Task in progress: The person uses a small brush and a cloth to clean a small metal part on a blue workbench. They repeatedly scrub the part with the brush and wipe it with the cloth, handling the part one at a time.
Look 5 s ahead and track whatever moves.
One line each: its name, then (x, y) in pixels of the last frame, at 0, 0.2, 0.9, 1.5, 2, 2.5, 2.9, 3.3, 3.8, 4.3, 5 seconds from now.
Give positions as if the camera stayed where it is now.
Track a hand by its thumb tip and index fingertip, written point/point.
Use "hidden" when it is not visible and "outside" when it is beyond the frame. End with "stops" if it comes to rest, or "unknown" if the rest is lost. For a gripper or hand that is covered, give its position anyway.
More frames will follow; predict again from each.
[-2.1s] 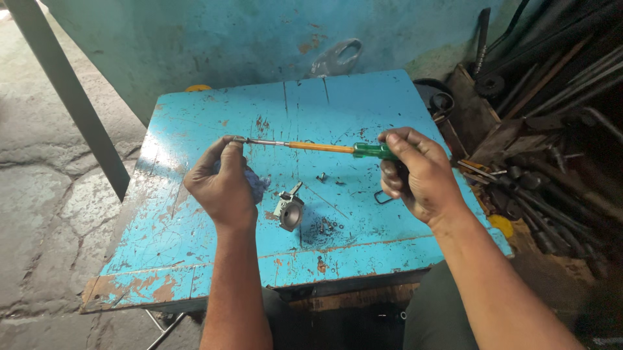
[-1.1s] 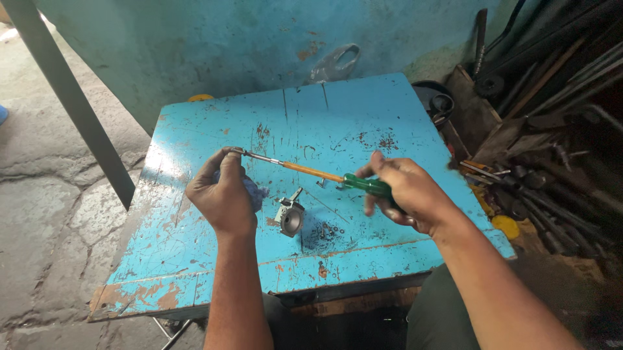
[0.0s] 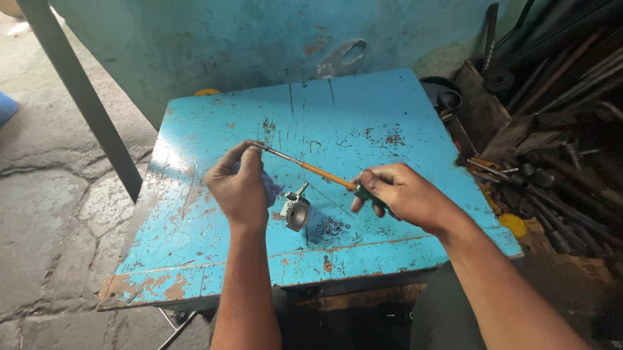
screwdriver with green handle and yellow shaft: (331, 178) (337, 182) (347, 192) (353, 183) (383, 193) (384, 193) (383, 193) (382, 195) (385, 197) (384, 192) (383, 198)
frayed blue rag: (270, 189) (275, 191) (293, 193) (302, 198) (298, 195) (297, 198) (298, 193) (296, 193) (301, 197) stops
small metal screw: (259, 145) (268, 146) (287, 147) (303, 155) (294, 154) hidden hidden hidden hidden hidden hidden
left hand: (254, 146)/(257, 139) (263, 148)/(267, 143) (285, 153)/(289, 147) (302, 157)/(308, 157) (292, 157)/(298, 157) (291, 153)/(296, 152) (289, 152)/(299, 149) (286, 151)/(296, 148) (293, 156)/(302, 154) (301, 160)/(306, 160) (301, 156)/(308, 155)
right hand: (355, 177)/(349, 190) (355, 195)/(360, 202) (346, 206)/(364, 209) (355, 198)/(356, 196) (386, 199)/(388, 192) (386, 199)/(388, 196) (384, 198)/(388, 192) (384, 202)/(387, 195) (387, 203)/(391, 203) (388, 200)/(389, 198) (384, 204)/(386, 200)

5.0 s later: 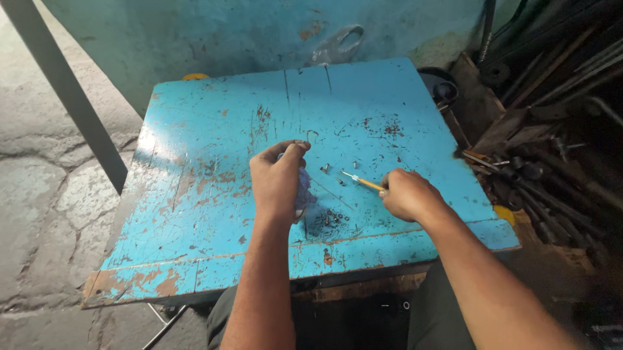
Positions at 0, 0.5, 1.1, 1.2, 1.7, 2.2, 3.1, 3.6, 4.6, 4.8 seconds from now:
screwdriver with green handle and yellow shaft: (381, 189) (340, 209) (360, 168) (375, 161) (411, 135) (390, 132) (380, 159) (385, 162) (395, 160) (393, 162)
frayed blue rag: (303, 189) (301, 190) (306, 187) (306, 187) (349, 195) (334, 182) (310, 177) (312, 174) (354, 172) (356, 171)
small metal screw: hidden hidden hidden hidden (372, 152) (339, 139) (311, 138) (316, 138) (371, 91) (368, 94)
left hand: (299, 145)/(306, 144) (295, 146)/(302, 144) (299, 143)/(310, 143) (292, 134)/(311, 136) (366, 160)/(368, 148) (330, 140)/(336, 144) (301, 137)/(304, 138) (317, 135)/(321, 139) (322, 144)/(343, 124) (324, 145)/(345, 121)
right hand: (382, 195)/(383, 191) (333, 224)/(343, 215) (345, 177)/(351, 180) (356, 169)/(356, 178) (389, 149)/(385, 162) (391, 134)/(372, 150) (375, 169)/(371, 151) (380, 171)/(381, 156) (382, 170)/(366, 173) (374, 175)/(368, 181)

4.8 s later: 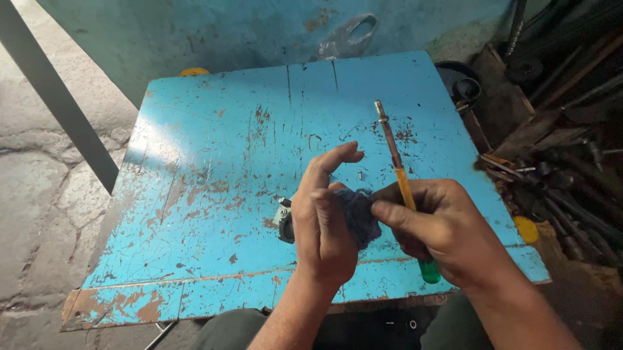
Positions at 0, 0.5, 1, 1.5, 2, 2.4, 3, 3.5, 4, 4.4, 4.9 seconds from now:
screwdriver with green handle and yellow shaft: (407, 194) (425, 180) (435, 175) (428, 181) (427, 183) (438, 180) (442, 179) (427, 182) (432, 181) (421, 190) (418, 191)
frayed blue rag: (358, 218) (340, 216) (357, 220) (363, 225) (373, 229) (364, 224) (376, 246) (362, 224) (358, 211) (358, 218) (353, 231)
small metal screw: (380, 109) (420, 88) (448, 76) (418, 91) (436, 82) (457, 74) (460, 78) (426, 85) (437, 83) (425, 90) (414, 97)
left hand: (317, 189)/(349, 148) (328, 188)/(353, 184) (382, 212)/(383, 211) (375, 194)/(380, 188) (358, 177)/(388, 170) (393, 208)/(388, 223) (404, 272)/(407, 254) (369, 186)/(377, 180) (374, 191)/(374, 185) (356, 175)/(362, 177) (347, 172)/(357, 178)
right hand: (383, 210)/(375, 214) (396, 196)/(389, 199) (403, 184)/(396, 189) (402, 183)/(389, 181) (397, 191)/(391, 193) (412, 180)/(407, 188) (415, 180)/(413, 190) (401, 183)/(397, 192) (412, 175)/(399, 195) (386, 199)/(387, 198) (385, 205)/(384, 204)

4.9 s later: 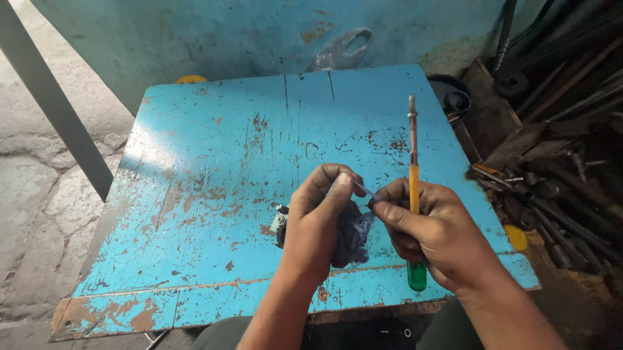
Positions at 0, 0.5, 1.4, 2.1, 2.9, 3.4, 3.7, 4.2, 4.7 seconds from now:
screwdriver with green handle and yellow shaft: (415, 194) (416, 196) (411, 192) (383, 197) stops
frayed blue rag: (352, 233) (357, 237) (344, 226) (309, 213) (318, 223) stops
small metal screw: (412, 105) (416, 109) (402, 105) (308, 166) (321, 176) stops
left hand: (347, 175)/(356, 181) (351, 176)/(361, 182) (353, 180)/(360, 188) (294, 155)/(310, 160) (312, 160)/(331, 167) (304, 157)/(321, 166) (307, 159)/(324, 167) stops
right hand: (383, 208)/(382, 207) (379, 208)/(374, 208) (415, 182)/(377, 202) (380, 208)/(376, 196) stops

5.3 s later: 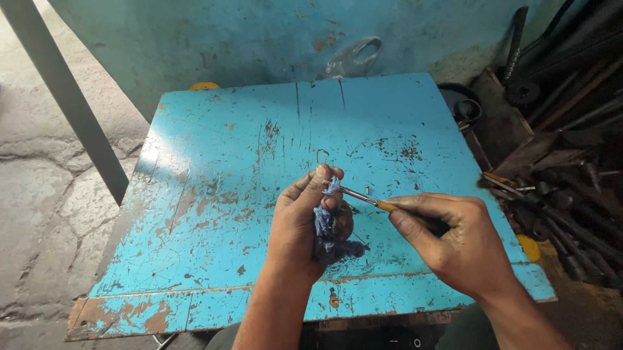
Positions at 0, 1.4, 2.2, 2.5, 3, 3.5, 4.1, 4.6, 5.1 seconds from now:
screwdriver with green handle and yellow shaft: (398, 209) (414, 206) (409, 208) stops
frayed blue rag: (328, 231) (331, 230) (331, 231) (332, 230) (333, 224) (328, 213) (334, 226) stops
small metal screw: (333, 185) (348, 173) (343, 179) stops
left hand: (323, 167)/(338, 174) (337, 181)/(341, 176) (328, 188)/(340, 186) (332, 189)/(340, 179) (312, 176)/(343, 189) (353, 188)/(351, 184) (333, 182)/(344, 178) (329, 191)/(342, 184) (346, 187)/(347, 185)
right hand: (394, 220)/(385, 206) (413, 217)/(406, 206) (411, 222)/(403, 208) stops

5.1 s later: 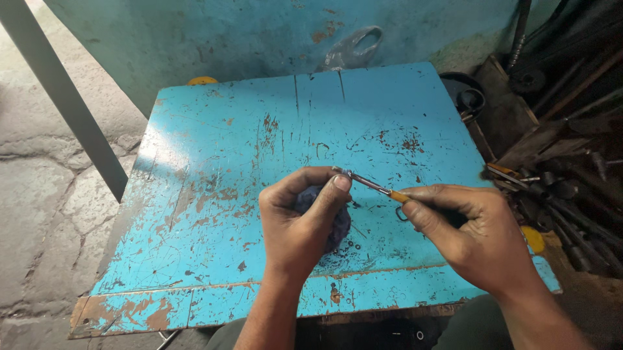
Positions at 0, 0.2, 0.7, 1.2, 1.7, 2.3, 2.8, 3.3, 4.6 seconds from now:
screwdriver with green handle and yellow shaft: (409, 200) (410, 200) (406, 202) (407, 202) (406, 203) (405, 204) (405, 203) (407, 203) (397, 209)
frayed blue rag: (331, 219) (329, 217) (328, 218) (328, 217) (328, 217) (325, 218) (325, 218) (322, 217) (303, 200)
small metal screw: (340, 170) (340, 170) (335, 168) (336, 168) (336, 171) (334, 173) (334, 172) (336, 171) (306, 163)
left hand: (344, 180)/(346, 179) (342, 181)/(339, 165) (318, 176)/(334, 161) (326, 180)/(336, 164) (329, 177)/(335, 172) (316, 185)/(333, 176) (342, 183)/(338, 180) (335, 180)/(340, 171) (300, 167)/(309, 168)
right hand: (410, 213)/(403, 200) (410, 214)/(404, 199) (404, 217)/(398, 204) (406, 216)/(401, 205) (406, 217)/(401, 206) (404, 220)/(400, 207) (405, 219)/(400, 208) (406, 214)/(402, 202) (412, 228)/(407, 199)

